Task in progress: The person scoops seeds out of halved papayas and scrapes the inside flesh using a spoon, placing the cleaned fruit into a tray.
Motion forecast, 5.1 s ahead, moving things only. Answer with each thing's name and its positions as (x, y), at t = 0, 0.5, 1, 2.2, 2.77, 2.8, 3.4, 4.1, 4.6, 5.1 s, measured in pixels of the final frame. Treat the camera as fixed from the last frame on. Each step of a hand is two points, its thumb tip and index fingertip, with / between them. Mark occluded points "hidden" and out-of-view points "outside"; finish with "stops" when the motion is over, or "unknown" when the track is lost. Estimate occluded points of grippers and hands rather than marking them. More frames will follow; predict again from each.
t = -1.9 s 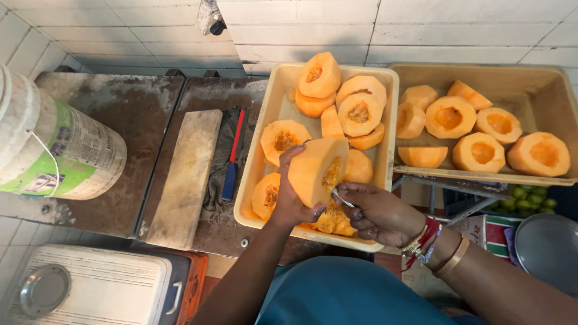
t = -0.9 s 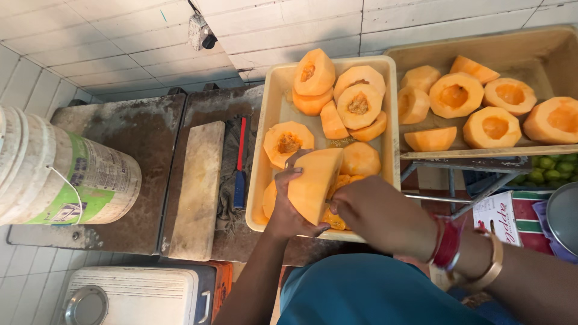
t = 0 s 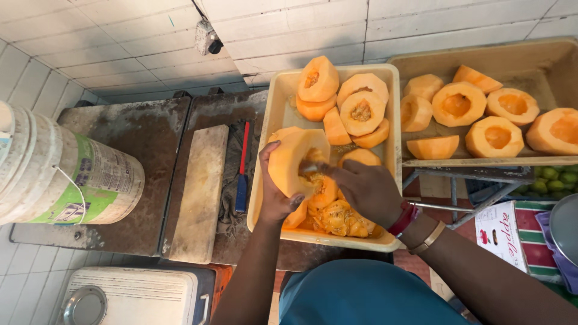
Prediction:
metal spoon: (318, 168) (307, 158) (312, 172) (337, 177) (384, 160) (389, 158) (458, 122) (310, 142) (342, 138) (353, 122)
peeled papaya half: (299, 163) (295, 156) (298, 156) (293, 156) (342, 178) (350, 177) (431, 124) stops
peeled papaya half: (323, 192) (323, 192) (323, 192) (323, 192) (323, 192) (323, 192) (323, 192) (304, 187) (318, 185) (309, 201)
left hand: (303, 194)/(278, 143) (290, 187)/(268, 136) (280, 184)/(287, 138) (293, 185)/(267, 137) (318, 183)/(325, 171) (322, 184)/(329, 173) (297, 206)/(297, 201) (284, 204)/(277, 195) (292, 191)/(284, 183) (291, 175)/(322, 159)
right hand: (340, 182)/(320, 163) (336, 176)/(317, 156) (340, 189)/(314, 164) (362, 190)/(349, 181) (372, 180)/(367, 176) (371, 181)/(366, 176) (436, 136)/(441, 139) (311, 179)/(315, 160) (331, 168)/(337, 159) (336, 155)/(344, 135)

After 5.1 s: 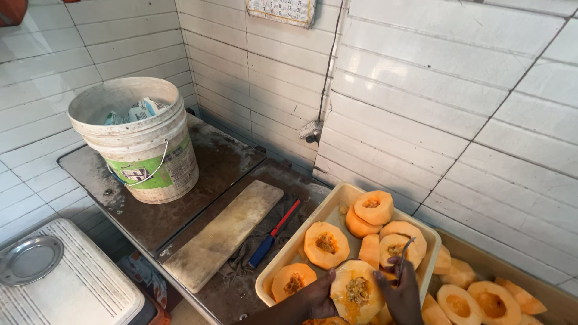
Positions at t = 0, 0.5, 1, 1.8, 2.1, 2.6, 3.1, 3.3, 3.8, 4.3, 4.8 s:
metal spoon: (403, 255) (365, 283) (388, 281) (381, 292) (380, 286) (377, 290) (374, 293) (377, 294) (378, 293) stops
peeled papaya half: (357, 291) (370, 285) (364, 283) (340, 265) (338, 271) (344, 277) (344, 277) (344, 276) (345, 273) (347, 274) (350, 276)
left hand: (329, 263)/(359, 268) (340, 253)/(365, 255) (336, 257)/(346, 245) (309, 250)/(341, 247) (308, 254)/(342, 255) (322, 260)/(344, 255) (322, 257)/(342, 258) (318, 255)/(342, 256) (314, 252)/(345, 259) (316, 252)/(347, 258) (319, 255)/(348, 258)
right hand: (375, 272)/(389, 262) (340, 296)/(384, 265) (380, 279)/(405, 290) (376, 300)/(384, 315) (386, 302)/(381, 302) stops

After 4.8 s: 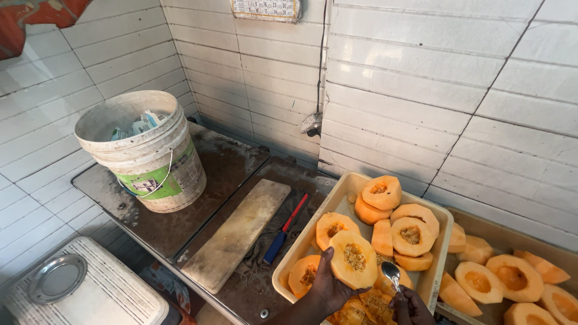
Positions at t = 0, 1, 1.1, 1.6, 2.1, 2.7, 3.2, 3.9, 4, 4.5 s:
metal spoon: (394, 277) (396, 275) (395, 276) (391, 275) (386, 261) (376, 256) (375, 259) (377, 280) (377, 283) (373, 289)
peeled papaya half: (353, 259) (353, 258) (353, 259) (353, 256) (358, 260) (362, 258) (362, 260) (364, 266) (365, 266) (367, 261)
left hand: (327, 246)/(356, 247) (329, 245)/(357, 247) (330, 245)/(357, 247) (330, 244)/(355, 243) (333, 252)/(356, 246) (345, 258)/(352, 231) (355, 271)/(354, 231) (358, 283)/(358, 239) (361, 285)/(360, 240) (370, 288)/(364, 240)
right hand: (399, 292)/(395, 286) (397, 293)/(400, 286) (398, 294)/(399, 287) (400, 295)/(398, 286) (398, 283)/(396, 266) (392, 282)/(386, 261) (391, 279)/(384, 259) (381, 283)/(376, 286) (378, 283)/(373, 291) (375, 292)/(370, 296)

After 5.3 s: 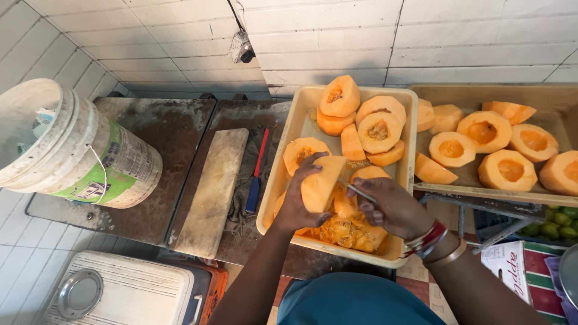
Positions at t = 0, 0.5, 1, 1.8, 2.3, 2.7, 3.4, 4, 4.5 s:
metal spoon: (359, 191) (333, 172) (332, 173) (333, 181) (392, 170) (493, 158) (459, 179) (428, 190) (373, 184)
peeled papaya half: (323, 183) (315, 176) (310, 167) (305, 160) (350, 191) (452, 162) (469, 135) stops
peeled papaya half: (352, 143) (352, 143) (352, 143) (352, 143) (352, 143) (352, 143) (349, 136) (334, 151) (306, 182)
left hand: (332, 217)/(319, 170) (294, 192)/(296, 148) (300, 189)/(289, 142) (289, 181)/(280, 135) (331, 185)/(336, 178) (362, 201)/(356, 181) (361, 141)/(335, 136) (328, 158)/(329, 148) (270, 186)/(312, 165)
right hand: (355, 182)/(348, 191) (354, 194)/(344, 178) (357, 187)/(349, 179) (368, 195)/(357, 184) (377, 193)/(371, 188) (447, 177)/(453, 170) (461, 191)/(443, 205) (434, 202)/(423, 202) (383, 197)/(384, 193)

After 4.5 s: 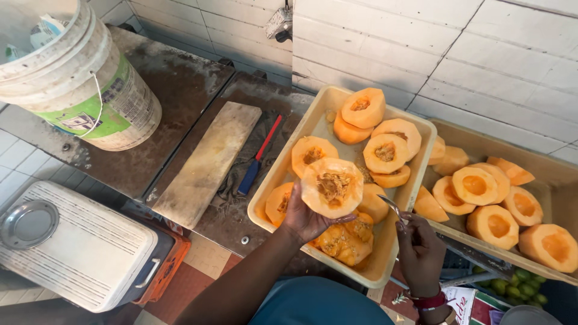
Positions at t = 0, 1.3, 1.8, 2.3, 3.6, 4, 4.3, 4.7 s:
metal spoon: (394, 209) (375, 204) (381, 213) (376, 231) (390, 226) (369, 203) (371, 210) (361, 187)
peeled papaya half: (331, 188) (370, 215) (369, 216) (368, 214) (369, 215) (360, 202) (348, 188) (359, 194)
left hand: (293, 181)/(337, 171) (353, 218)/(359, 182) (361, 235)/(354, 177) (363, 236)/(352, 181) (360, 246)/(355, 198) (349, 227)/(344, 181) (343, 213)/(331, 167) (336, 208)/(334, 159)
right hand: (400, 224)/(402, 221) (395, 225)/(388, 204) (393, 226)/(390, 217) (382, 237)/(375, 237) (392, 224)/(378, 229) (378, 222)/(372, 204) (389, 225)/(384, 214) (374, 211)/(369, 197)

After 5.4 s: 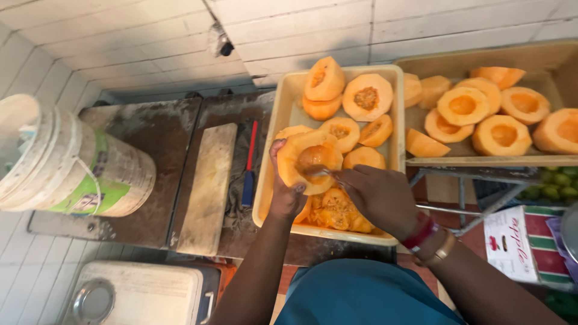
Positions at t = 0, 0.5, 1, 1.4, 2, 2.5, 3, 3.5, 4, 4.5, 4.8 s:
metal spoon: (322, 172) (319, 176) (337, 186) (367, 157) (373, 167) (382, 171) (379, 173) (345, 162) (343, 155) (347, 190) (351, 150)
peeled papaya half: (309, 162) (312, 164) (310, 165) (316, 169) (323, 187) (323, 177) (319, 183) (310, 168) (307, 163) (299, 160) (306, 159)
left hand: (304, 185)/(284, 139) (307, 191)/(289, 141) (308, 195)/(289, 143) (319, 199)/(299, 151) (323, 217)/(319, 176) (318, 208)/(308, 162) (310, 188)/(314, 158) (315, 175)/(323, 162) (311, 172)/(314, 162) (302, 169)/(297, 155) (309, 171)/(308, 157)
right hand: (339, 182)/(335, 175) (337, 188)/(331, 179) (357, 202)/(349, 189) (392, 176)/(384, 163) (396, 173)/(386, 164) (401, 172)/(392, 166) (403, 177)/(394, 171) (368, 176)/(361, 170) (365, 167)/(365, 162) (367, 188)/(367, 186) (377, 165)/(372, 162)

